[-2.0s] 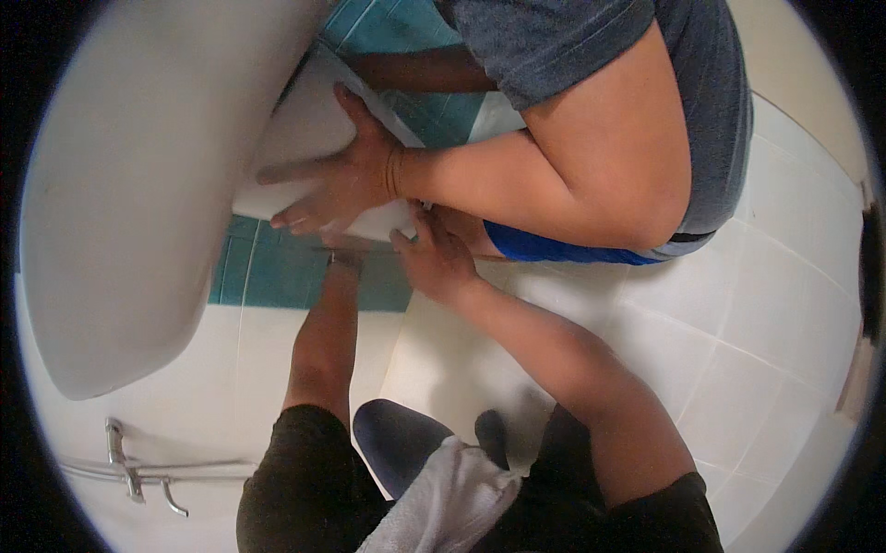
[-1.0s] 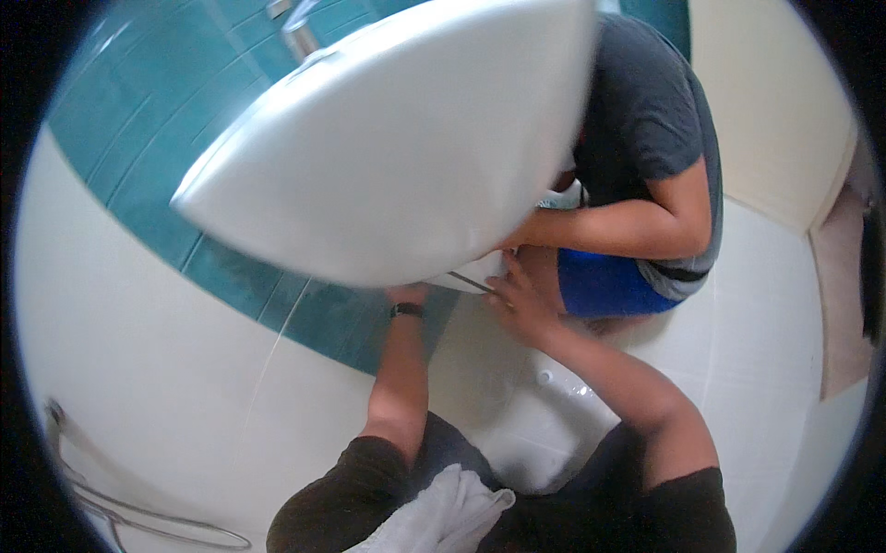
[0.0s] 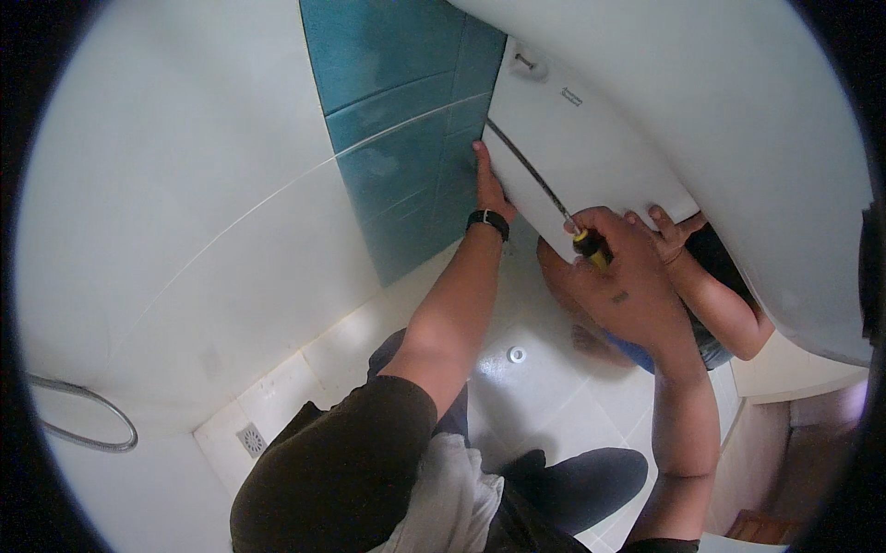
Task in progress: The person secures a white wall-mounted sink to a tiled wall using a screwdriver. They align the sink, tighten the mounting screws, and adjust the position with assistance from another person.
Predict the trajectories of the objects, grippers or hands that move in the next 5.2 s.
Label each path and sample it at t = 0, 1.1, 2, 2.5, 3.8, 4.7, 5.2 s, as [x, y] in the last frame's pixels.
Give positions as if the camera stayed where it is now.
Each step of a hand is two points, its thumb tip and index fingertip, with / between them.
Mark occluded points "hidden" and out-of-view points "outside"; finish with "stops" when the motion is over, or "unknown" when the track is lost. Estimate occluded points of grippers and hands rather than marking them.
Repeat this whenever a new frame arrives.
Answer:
yellow and black screwdriver: [556, 202] [578, 143] [567, 142] [572, 151] hidden [507, 365] [507, 365]
white ceramic sink half pedestal: [581, 155] [568, 164] [560, 159] [561, 159] [570, 160] [555, 171] [562, 166]
right hand: [577, 254]/[578, 216] [601, 175]/[604, 166] [583, 178]/[596, 136] [589, 192]/[604, 150] [554, 346]/[556, 329] [616, 233]/[644, 224] [605, 213]/[631, 201]

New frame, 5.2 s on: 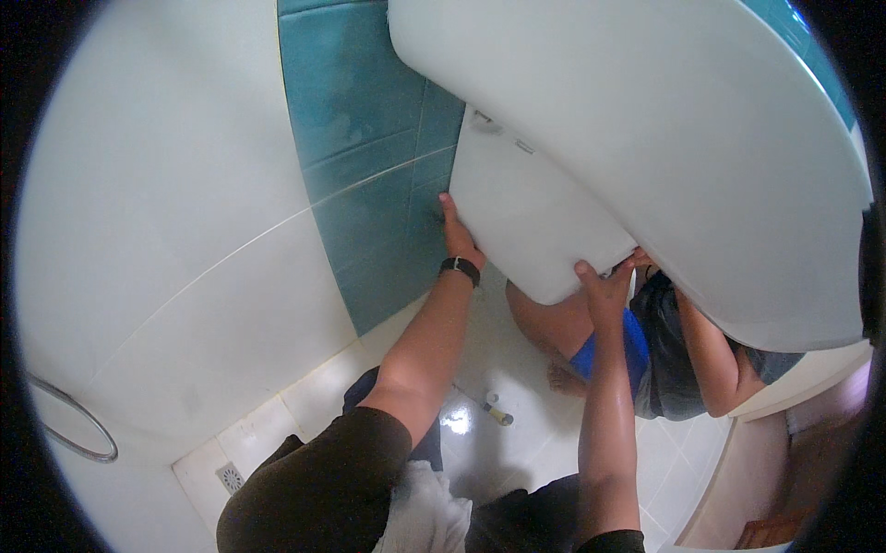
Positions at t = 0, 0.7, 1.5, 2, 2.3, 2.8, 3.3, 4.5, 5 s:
white ceramic sink half pedestal: [534, 214] [549, 208] [560, 208] [555, 206] [556, 205] [552, 206] [558, 208] [559, 219] [566, 208]
left hand: [438, 194]/[468, 192] [449, 195]/[479, 192] [460, 196]/[485, 197] [453, 193]/[482, 193] [453, 194]/[482, 193] [451, 194]/[479, 197] [454, 194]/[484, 195] [453, 197]/[485, 197] [452, 190]/[481, 189]
right hand: [574, 258]/[601, 244] [582, 264]/[621, 253] [658, 222]/[651, 199] [648, 233]/[634, 206] [651, 238]/[631, 211] [650, 261]/[624, 232] [637, 269]/[599, 242] [635, 283]/[594, 256] [631, 266]/[599, 236]

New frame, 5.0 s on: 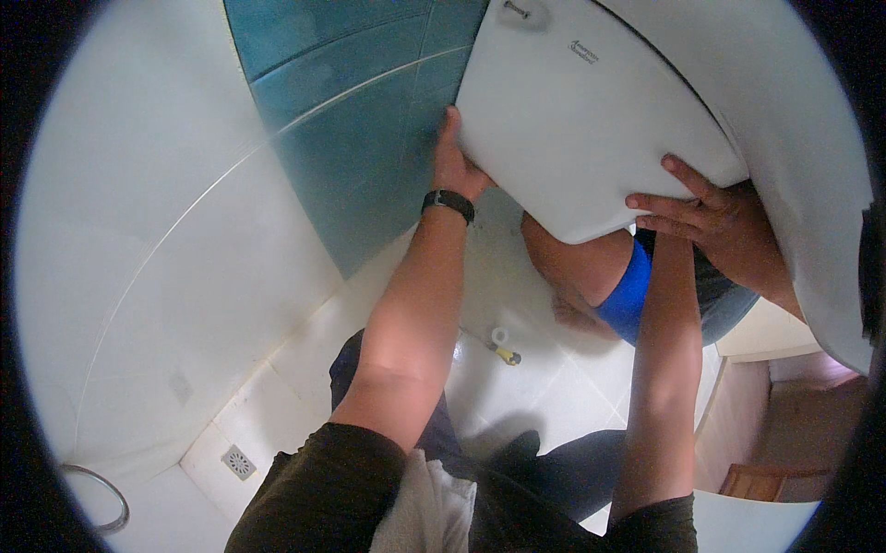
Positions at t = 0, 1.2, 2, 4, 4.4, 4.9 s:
white ceramic sink half pedestal: [588, 124] [575, 121] [568, 119] stops
right hand: [668, 194]/[634, 157] [669, 158]/[623, 133] [660, 154]/[603, 142] [659, 144]/[582, 145] [663, 138]/[584, 152] [606, 215]/[583, 218]

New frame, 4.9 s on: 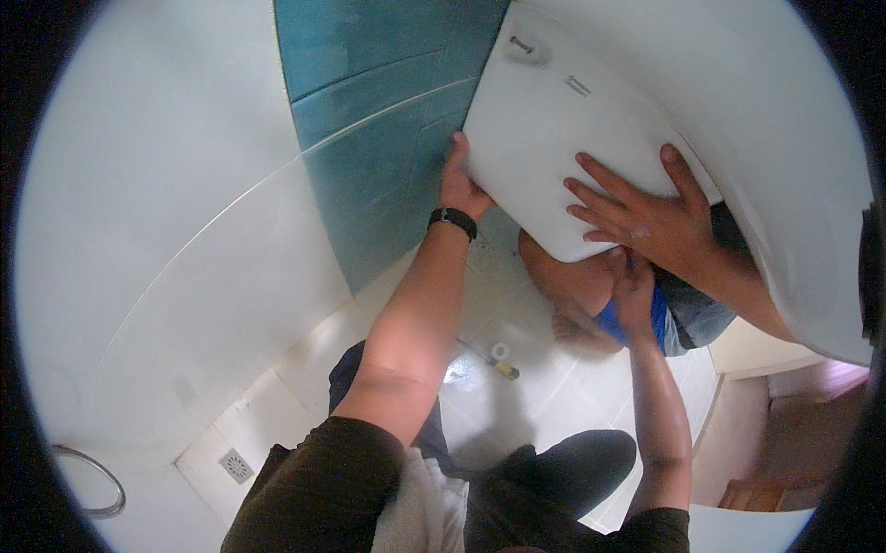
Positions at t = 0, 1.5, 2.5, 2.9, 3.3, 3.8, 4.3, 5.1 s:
yellow and black screwdriver: [493, 362] [496, 369] [579, 145] [565, 130] stops
white ceramic sink half pedestal: [574, 141] [571, 138] [560, 144] [554, 139] [535, 138] [528, 142] [537, 141] [528, 142]
metal mounting screw: [522, 46] [522, 46] [501, 50] [491, 46] stops
left hand: [452, 132]/[486, 132] [450, 134]/[485, 132] [441, 133]/[474, 133] [435, 133]/[469, 133] [428, 132]/[462, 131] stops
right hand: [608, 232]/[586, 235] [499, 384]/[504, 375] [608, 187]/[616, 174] [597, 175]/[607, 155] [578, 195]/[595, 163] [576, 208]/[592, 160] [575, 218]/[582, 164] [571, 212]/[578, 170]

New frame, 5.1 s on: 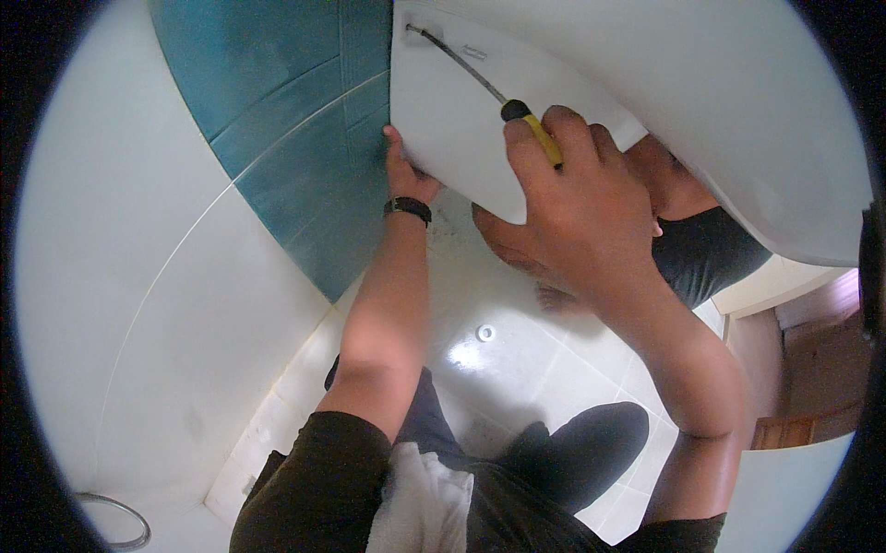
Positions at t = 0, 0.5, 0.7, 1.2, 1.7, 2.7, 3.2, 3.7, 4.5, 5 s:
yellow and black screwdriver: [500, 97] [555, 242] [665, 298] [639, 238] hidden hidden hidden hidden hidden hidden
white ceramic sink half pedestal: [487, 118] [500, 116] [510, 117] [498, 122] [479, 141] [496, 102] [493, 99] [492, 175] [470, 153] [478, 139]
left hand: [382, 124]/[418, 118] [384, 124]/[416, 119] [387, 126]/[422, 123] [380, 128]/[413, 126] [377, 131]/[415, 127] [381, 119]/[410, 110] [362, 123]/[410, 121] [364, 126]/[409, 121] [377, 132]/[415, 132] [381, 133]/[426, 124]
right hand: [525, 176]/[522, 131] [597, 283]/[596, 261] [699, 328]/[705, 317] [643, 263]/[649, 248] [551, 229]/[567, 193] [518, 195]/[568, 172] [518, 197]/[573, 173] [508, 204]/[576, 175] [519, 207]/[570, 174] [521, 211]/[577, 175]

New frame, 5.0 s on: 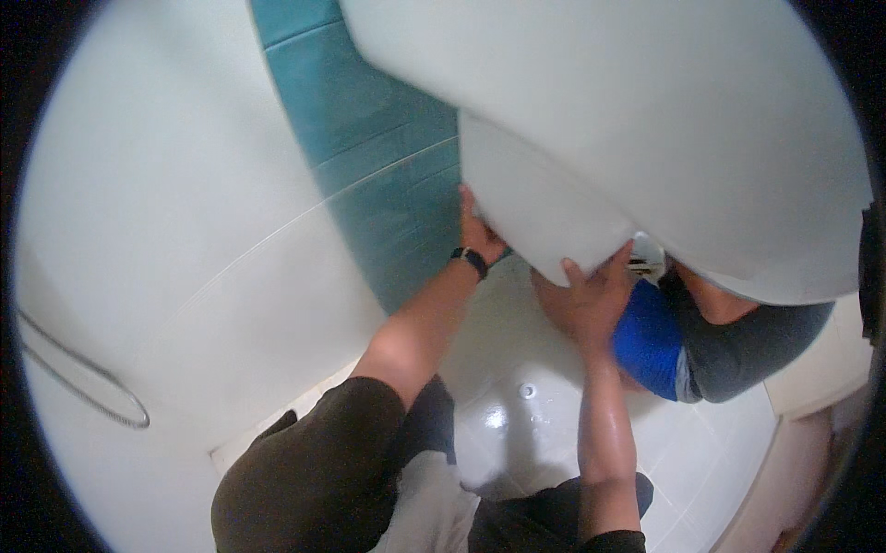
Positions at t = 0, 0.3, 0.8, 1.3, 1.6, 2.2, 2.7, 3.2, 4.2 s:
white ceramic sink half pedestal: [540, 200] [553, 193] [555, 186] [563, 183] [559, 187] [558, 193] [558, 187] stops

